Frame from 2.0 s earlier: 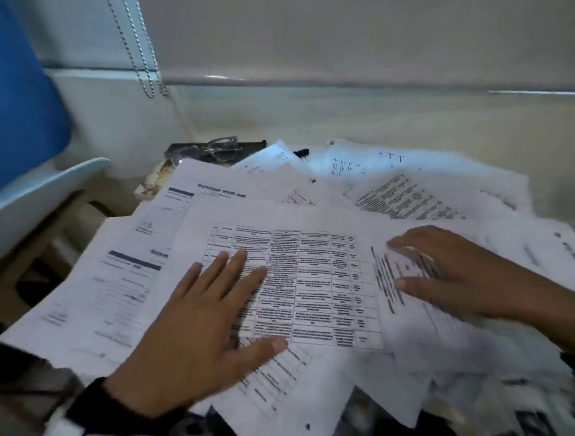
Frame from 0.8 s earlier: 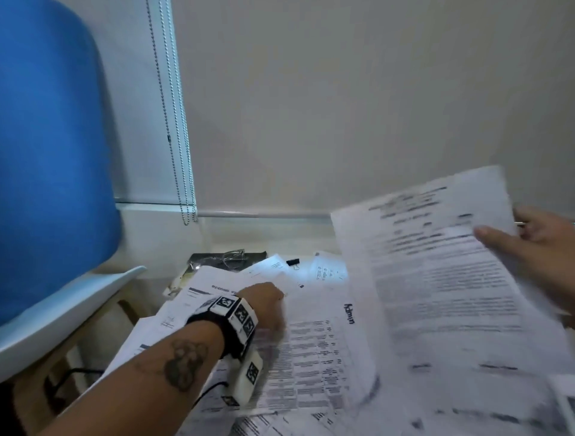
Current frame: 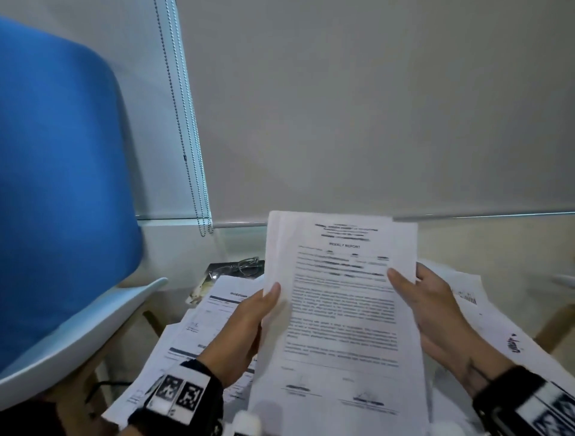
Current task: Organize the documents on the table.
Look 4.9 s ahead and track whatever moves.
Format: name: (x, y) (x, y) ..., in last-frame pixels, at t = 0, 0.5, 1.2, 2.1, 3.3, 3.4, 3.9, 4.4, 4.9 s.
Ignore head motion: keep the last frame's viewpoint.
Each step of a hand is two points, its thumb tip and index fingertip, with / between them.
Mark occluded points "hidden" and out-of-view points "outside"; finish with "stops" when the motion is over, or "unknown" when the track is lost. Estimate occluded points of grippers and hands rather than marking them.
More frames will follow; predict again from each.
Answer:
weekly report sheet: (341, 324) (310, 293) (275, 343) (280, 341) (260, 355) (264, 355) hidden hidden hidden
printed sheet marked ADMIN in capitals: hidden (411, 376) (372, 361) (360, 329) hidden hidden hidden hidden hidden
form with dark bars and redactions: hidden hidden hidden hidden (384, 247) (375, 254) (285, 352) (277, 358) (279, 360)
printed table sheet: hidden hidden (375, 341) (375, 341) (375, 341) (375, 341) (375, 341) (375, 341) (367, 330)
left hand: (282, 291)/(302, 293) (272, 305)/(275, 287) (242, 349)/(246, 345) (235, 333)/(239, 326) (218, 350)/(225, 346) (221, 349)/(230, 343) (232, 330)/(238, 330) (237, 363)/(241, 344) (236, 368)/(240, 348)
right hand: (391, 272)/(384, 265) (355, 270)/(353, 256) (394, 355)/(400, 343) (367, 349)/(359, 355) (465, 297)/(465, 298) (453, 302)/(453, 302) (364, 367)/(364, 370) (360, 404)/(358, 337) (377, 368)/(389, 386)

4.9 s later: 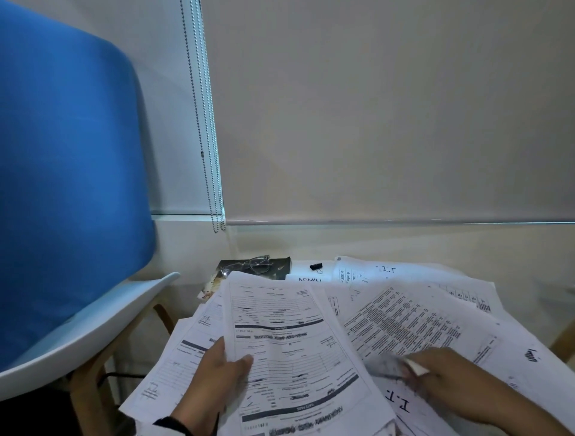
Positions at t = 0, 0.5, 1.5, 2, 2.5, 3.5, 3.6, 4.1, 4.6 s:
form with dark bars and redactions: (292, 358) (286, 359) (257, 325) stops
printed table sheet: (400, 328) (394, 307) (325, 361) (324, 358) (326, 358) (328, 361) (328, 360) (326, 359) (312, 365)
table sheet marked I.T.: hidden hidden (420, 343) (420, 343) (420, 340) (430, 331) (433, 313) (425, 303) (429, 269)
left hand: (249, 364)/(254, 344) (248, 365)/(257, 350) (262, 368)/(260, 345) (263, 368)/(260, 344) (264, 372)/(260, 346) (266, 369)/(257, 341) (265, 370)/(258, 342) (265, 368)/(264, 342) (270, 374)/(276, 346)
right hand: (392, 370)/(404, 389) (365, 369)/(335, 359) (425, 353)/(458, 327) (422, 355)/(454, 304) (434, 360)/(451, 307) (476, 293)/(459, 283) (471, 267)/(451, 263) (458, 238)/(460, 229) (495, 207)/(494, 206)

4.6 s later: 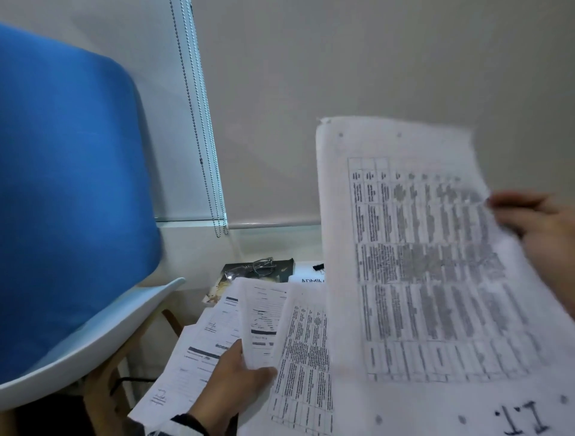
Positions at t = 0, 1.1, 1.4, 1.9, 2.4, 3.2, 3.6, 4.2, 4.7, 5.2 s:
form with dark bars and redactions: (261, 324) (266, 258) (260, 252) (226, 192) hidden hidden hidden hidden hidden hidden
printed table sheet: (304, 364) (333, 214) (340, 209) (376, 118) hidden hidden hidden hidden hidden hidden
table sheet marked I.T.: (427, 265) (344, 352) (347, 349) (352, 283) (343, 303) (282, 315) (292, 344) (290, 343) (289, 339) (248, 305)
printed table sheet: hidden (449, 358) (449, 358) (449, 358) (449, 358) (449, 358) (449, 358) (429, 329) (378, 265) (296, 353)
left hand: (273, 375)/(278, 347) (289, 336)/(291, 314) (286, 332)/(288, 309) (276, 281)/(281, 268) (308, 290)/(301, 269) (250, 334)/(253, 336) (263, 356)/(254, 356) (257, 356)/(257, 359) (257, 355)/(254, 355) (259, 362)/(267, 356)
right hand: (491, 200)/(491, 199) (379, 309)/(382, 288) (377, 319)/(378, 304) (414, 247)/(406, 233) (373, 269)/(369, 259) (409, 334)/(410, 308) (402, 383)/(370, 312) (407, 293)/(413, 290) (416, 186)/(408, 172) (353, 292)/(349, 287)

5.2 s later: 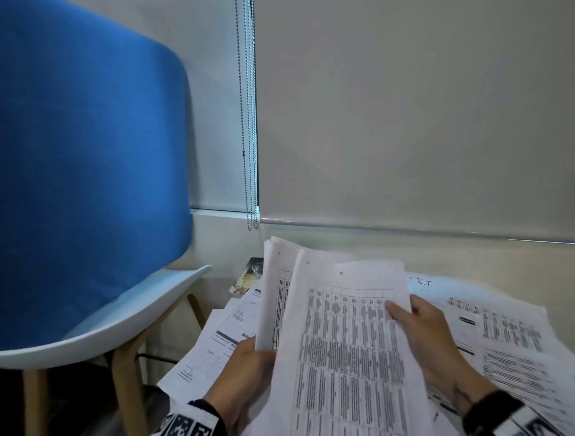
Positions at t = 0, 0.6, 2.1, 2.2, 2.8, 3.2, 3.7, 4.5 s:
table sheet marked I.T.: (280, 301) (272, 291) hidden hidden hidden hidden hidden hidden
printed table sheet: (349, 358) (339, 357) (315, 339) (317, 339) (319, 343) (276, 297) hidden hidden
printed table sheet: hidden hidden (416, 266) (433, 247) (433, 232) (344, 304) (354, 249) (248, 279)
left hand: (288, 360)/(295, 355) (291, 345)/(292, 342) (266, 340)/(276, 340) (267, 340)/(278, 340) (270, 339)/(281, 342) (280, 322)/(289, 321) (292, 273)/(302, 270) (232, 307)/(239, 303)
right hand: (389, 303)/(384, 297) (370, 303)/(373, 308) (476, 254)/(475, 252) (504, 235)/(504, 236) (500, 239)/(495, 237) (401, 294)/(397, 296) (408, 251)/(415, 236) (387, 331)/(390, 325)

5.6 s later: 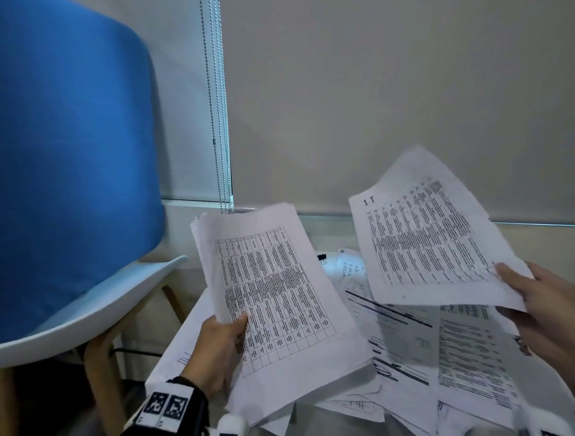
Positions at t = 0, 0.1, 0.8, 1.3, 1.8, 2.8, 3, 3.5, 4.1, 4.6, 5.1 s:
table sheet marked I.T.: (427, 234) (410, 234) (275, 285) (235, 284) (262, 293) (245, 258) (243, 255) (196, 254) (208, 248) (210, 251) hidden
campus form with two dark bars: hidden hidden hidden hidden (372, 265) (301, 314) (300, 314) (265, 302) (276, 308) (275, 311) (239, 366)
table sheet marked I.T.: hidden hidden hidden hidden hidden hidden hidden hidden hidden (404, 243) (294, 299)
left hand: (246, 317)/(249, 313) (249, 318)/(255, 313) (239, 314)/(244, 306) (217, 319)/(220, 312) (226, 320)/(233, 318) (264, 326)/(276, 335) (256, 324)/(272, 336) (233, 319)/(246, 310) (240, 321)/(249, 316) (241, 325)/(248, 322) (247, 320)/(255, 327)
right hand: (498, 263)/(490, 261) (478, 263)/(472, 260) (336, 315)/(345, 293) (315, 317)/(304, 317) (375, 273)/(366, 269) (331, 316)/(346, 272) (326, 320)/(330, 292) (344, 287)/(338, 291) (336, 327)/(326, 324) (443, 281)/(438, 263) (308, 371)/(314, 325)

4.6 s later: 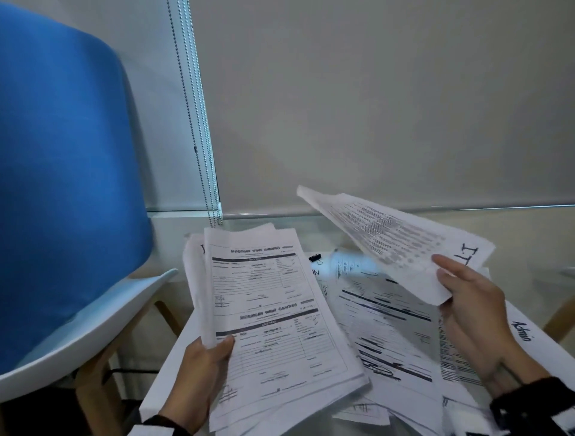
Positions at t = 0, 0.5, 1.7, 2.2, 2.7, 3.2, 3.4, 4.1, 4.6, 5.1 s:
campus form with two dark bars: (270, 319) (236, 382) (233, 259) (247, 231) hidden hidden hidden hidden hidden hidden
table sheet marked I.T.: (395, 238) (287, 306) (317, 261) (336, 245) (321, 277) (288, 273) (269, 290) (283, 307) (244, 302) (232, 269)
form with blue and black scribbles: (391, 333) (391, 333) (391, 333) (391, 333) (391, 333) (391, 333) (391, 333) (389, 302) hidden (284, 327)
left hand: (235, 338)/(243, 333) (241, 332)/(250, 339) (260, 314)/(259, 292) (263, 296)/(272, 279) (281, 298)/(285, 284) (249, 307)/(256, 308) (242, 324)/(247, 319) (249, 341)/(256, 336) (252, 340)/(258, 338) (251, 338)/(265, 338)
right hand: (437, 274)/(431, 256) (307, 381)/(311, 331) (357, 258)/(361, 260) (358, 265)/(371, 249) (344, 281)/(354, 278) (367, 315)/(368, 293) (401, 325)/(422, 295) (408, 285)/(398, 285) (395, 242)/(386, 231) (316, 328)/(340, 271)

